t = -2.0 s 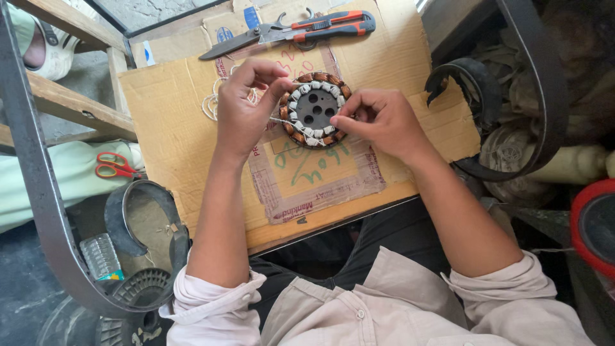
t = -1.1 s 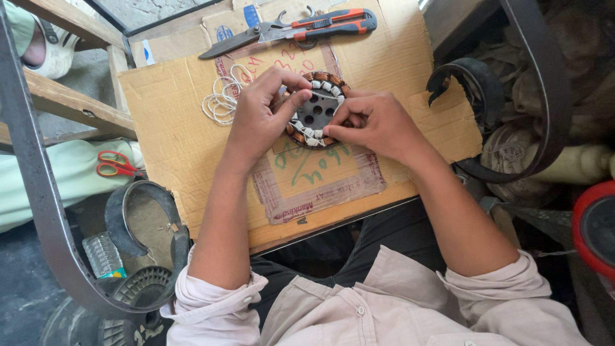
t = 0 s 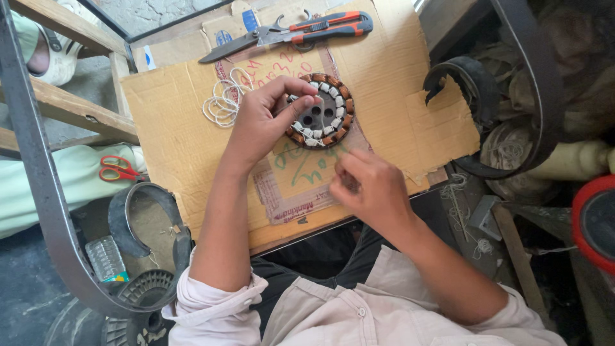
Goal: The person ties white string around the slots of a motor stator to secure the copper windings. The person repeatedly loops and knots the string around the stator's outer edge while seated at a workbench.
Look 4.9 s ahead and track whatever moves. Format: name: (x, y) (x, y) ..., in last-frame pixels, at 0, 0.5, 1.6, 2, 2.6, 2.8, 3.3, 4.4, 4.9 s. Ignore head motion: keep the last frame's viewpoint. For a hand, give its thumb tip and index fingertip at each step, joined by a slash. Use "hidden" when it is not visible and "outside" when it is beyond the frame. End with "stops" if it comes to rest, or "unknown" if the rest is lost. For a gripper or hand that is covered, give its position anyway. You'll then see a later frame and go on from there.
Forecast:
white string: (227, 99) (229, 96) (230, 98) (235, 98) (325, 160) (338, 172) (336, 169) (326, 155) (326, 153)
left hand: (312, 103)/(312, 94) (315, 105)/(319, 94) (311, 102)/(323, 94) (302, 105)/(321, 97) (302, 107)/(327, 96) (309, 111)/(333, 101) (295, 107)/(330, 94) (260, 86)/(300, 75) (290, 100)/(317, 89)
right hand: (336, 178)/(344, 176) (341, 177)/(349, 168) (350, 199)/(357, 191) (328, 220)/(340, 221) (338, 205)/(342, 202) (348, 211)/(359, 198) (351, 210)/(357, 207) (325, 188)/(338, 188) (321, 166)/(335, 162)

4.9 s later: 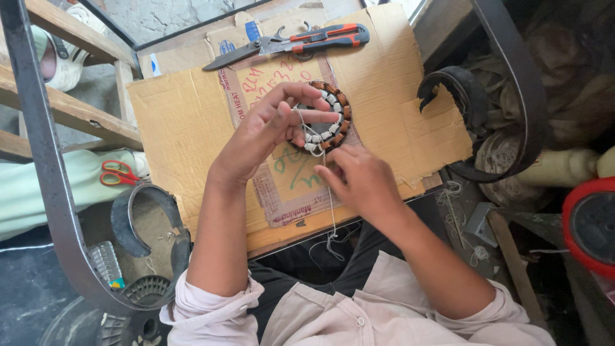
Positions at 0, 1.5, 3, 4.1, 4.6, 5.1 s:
white string: (324, 159) (326, 183) (334, 185) (307, 87) (286, 132) (300, 141)
left hand: (289, 107)/(315, 97) (325, 151)/(317, 142) (317, 142)/(318, 134) (196, 62)/(203, 38) (176, 60)/(167, 83) (303, 95)/(302, 104)
right hand: (320, 171)/(333, 168) (335, 213)/(351, 211) (344, 225)/(361, 224) (435, 136)/(428, 165) (415, 140)/(402, 163) (387, 131)/(377, 150)

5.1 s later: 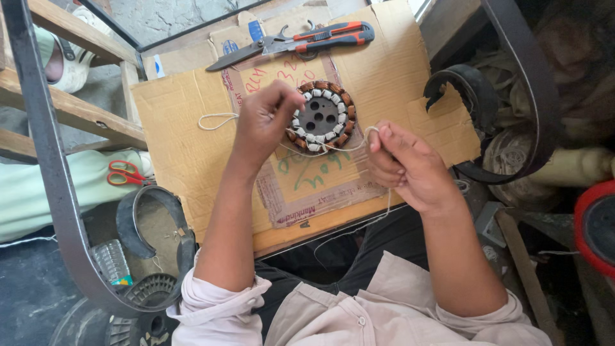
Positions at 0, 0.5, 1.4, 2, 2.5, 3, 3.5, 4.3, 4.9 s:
white string: (300, 141) (289, 119) (213, 116) (210, 114) (248, 124) (261, 131) (191, 109) (210, 111) (252, 117)
left hand: (303, 95)/(302, 104) (277, 81)/(280, 87) (299, 103)/(290, 98) (302, 102)/(295, 92) (250, 76)/(248, 72) (246, 65)/(243, 49) (274, 84)/(269, 75) (301, 92)/(291, 75) (230, 59)/(232, 65)
right hand: (388, 130)/(377, 150) (386, 132)/(375, 154) (312, 94)/(315, 104) (295, 97)/(301, 96) (284, 97)/(283, 96) (283, 86)/(281, 84) (289, 84)/(285, 84) (303, 88)/(301, 86) (302, 88)/(299, 86)

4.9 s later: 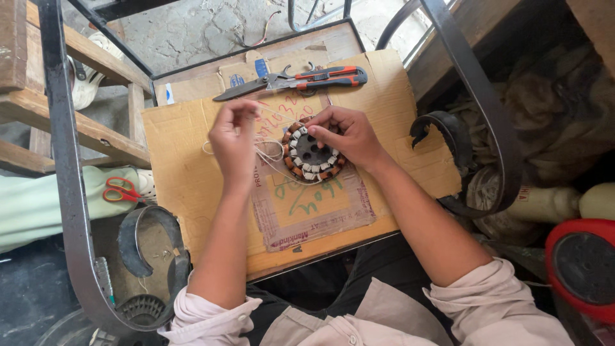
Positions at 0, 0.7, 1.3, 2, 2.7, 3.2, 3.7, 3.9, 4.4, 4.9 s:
white string: (267, 152) (250, 144) (254, 147) (242, 146) (242, 146) (232, 145) stops
left hand: (254, 103)/(254, 107) (219, 127)/(220, 129) (208, 111)/(217, 107) outside (278, 98)/(283, 85) (311, 118)/(305, 114) (301, 112)/(296, 107) (302, 113)/(297, 108) (300, 115)/(297, 112) (294, 116)/(294, 115)
right hand: (313, 130)/(311, 128) (327, 108)/(312, 89) (329, 107)/(312, 93) (333, 107)/(324, 79) (319, 108)/(316, 108) (316, 121)/(313, 118) (315, 122)/(311, 113) (315, 120)/(314, 113) (314, 121)/(312, 114) (317, 118)/(320, 118)

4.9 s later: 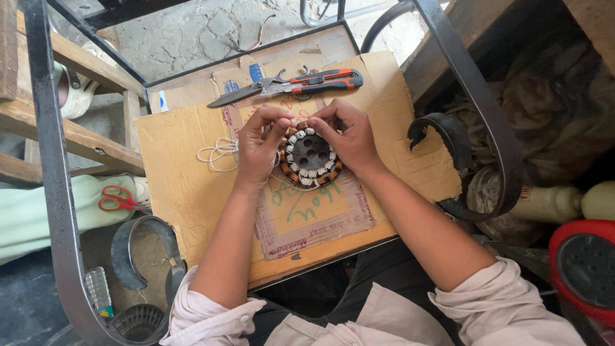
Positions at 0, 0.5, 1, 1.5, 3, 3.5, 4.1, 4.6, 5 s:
white string: (222, 153) (221, 152) (223, 152) (221, 153) (235, 158) (235, 158) (235, 158) (218, 147) (220, 151)
left hand: (288, 121)/(288, 120) (285, 121)/(287, 119) (285, 121)/(289, 121) (274, 115)/(282, 123) outside outside (437, 276)/(450, 243) (304, 110)/(297, 108) (297, 115)/(289, 116)

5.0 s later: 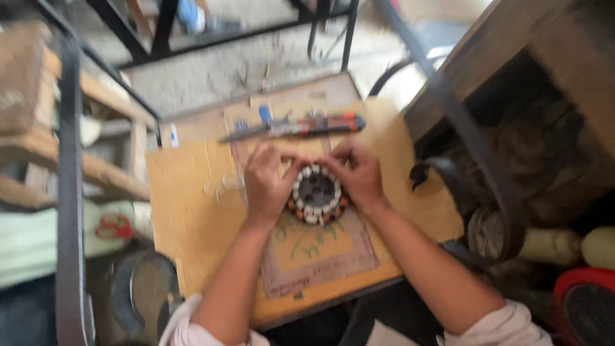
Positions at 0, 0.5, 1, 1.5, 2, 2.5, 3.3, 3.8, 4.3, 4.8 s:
left hand: (308, 157)/(300, 158) (313, 154)/(302, 149) (317, 163)/(309, 160) (315, 159)/(307, 157) (314, 157)/(305, 155) (312, 158)/(304, 156) (316, 168)/(317, 155) (314, 170)/(314, 163) (318, 177)/(318, 167) (320, 185)/(318, 177)
right hand: (322, 159)/(331, 159) (316, 160)/(320, 156) (317, 167)/(318, 163) (319, 168)/(319, 163) (316, 168)/(318, 160) (317, 168)/(318, 163) (317, 175)/(328, 175) (316, 176)/(319, 170) (320, 203)/(323, 193) (324, 215)/(335, 205)

